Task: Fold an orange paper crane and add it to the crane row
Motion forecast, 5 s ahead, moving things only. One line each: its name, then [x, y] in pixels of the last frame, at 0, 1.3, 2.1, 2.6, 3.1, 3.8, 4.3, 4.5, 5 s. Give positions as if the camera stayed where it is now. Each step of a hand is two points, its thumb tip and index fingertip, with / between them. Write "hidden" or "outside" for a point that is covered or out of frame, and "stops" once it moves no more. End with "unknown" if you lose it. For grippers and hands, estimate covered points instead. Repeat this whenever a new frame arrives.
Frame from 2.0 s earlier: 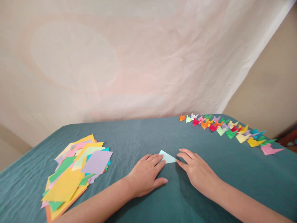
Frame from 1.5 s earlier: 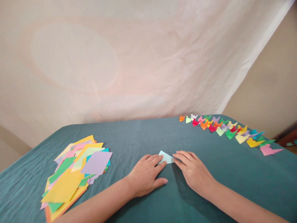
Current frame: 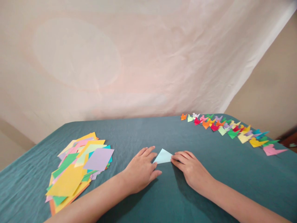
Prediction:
left hand: [161, 173]/[159, 168] [158, 166]/[157, 158] [154, 162]/[158, 164] [150, 159]/[156, 160] [158, 171]/[163, 167] [157, 170]/[161, 168] [156, 165]/[156, 169] [154, 164]/[156, 165] [168, 185]/[166, 158]
right hand: [177, 166]/[170, 163] [175, 162]/[169, 151] [170, 171]/[166, 165] [172, 172]/[164, 164] [178, 172]/[163, 164] [172, 166]/[165, 166] [170, 164]/[169, 168] [167, 158]/[169, 164] [165, 155]/[168, 160]

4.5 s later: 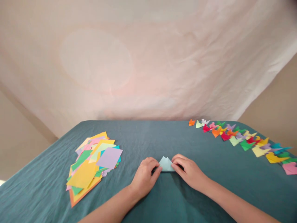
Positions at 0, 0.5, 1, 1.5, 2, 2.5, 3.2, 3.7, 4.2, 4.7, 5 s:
left hand: [161, 168]/[162, 170] [173, 191]/[172, 165] [172, 191]/[170, 166] [172, 191]/[169, 167] [173, 190]/[170, 167] [174, 189]/[170, 167] [170, 184]/[170, 166] [170, 184]/[169, 165] [172, 187]/[169, 165] stops
right hand: [174, 164]/[175, 170] [172, 161]/[175, 166] [172, 160]/[174, 164] [172, 160]/[172, 163] [177, 171]/[169, 164] [178, 171]/[170, 165] [178, 170]/[170, 166] [173, 179]/[168, 170] [173, 181]/[166, 170] [176, 180]/[174, 172] [179, 179]/[179, 173]

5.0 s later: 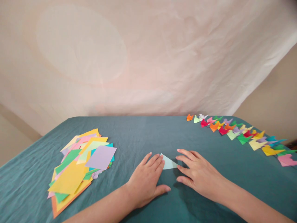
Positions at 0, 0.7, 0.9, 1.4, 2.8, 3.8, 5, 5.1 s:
light blue origami paper: [167, 163] [165, 163] [164, 162] [163, 163] [164, 160] [170, 146] stops
left hand: [172, 190]/[167, 163] [171, 192]/[172, 168] [171, 190]/[172, 166] [168, 187]/[166, 171] [162, 166]/[161, 158] [159, 146]/[161, 148] [163, 148]/[164, 146] [161, 148]/[164, 147]
right hand: [178, 177]/[178, 171] [178, 175]/[176, 169] [176, 177]/[170, 168] [174, 179]/[170, 169] [167, 162]/[166, 158] [176, 146]/[172, 146] [175, 148]/[170, 142] [175, 148]/[173, 139]

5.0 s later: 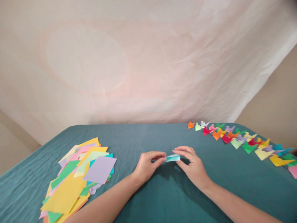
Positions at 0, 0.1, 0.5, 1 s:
light blue origami paper: [173, 159] [172, 157] [168, 153] [165, 157]
left hand: [165, 159]/[167, 156] [164, 159]/[166, 157] [160, 155]/[160, 147] [165, 163]/[167, 154]
right hand: [178, 159]/[173, 153] [178, 159]/[175, 149] [175, 164]/[172, 165] [173, 162]/[171, 163]

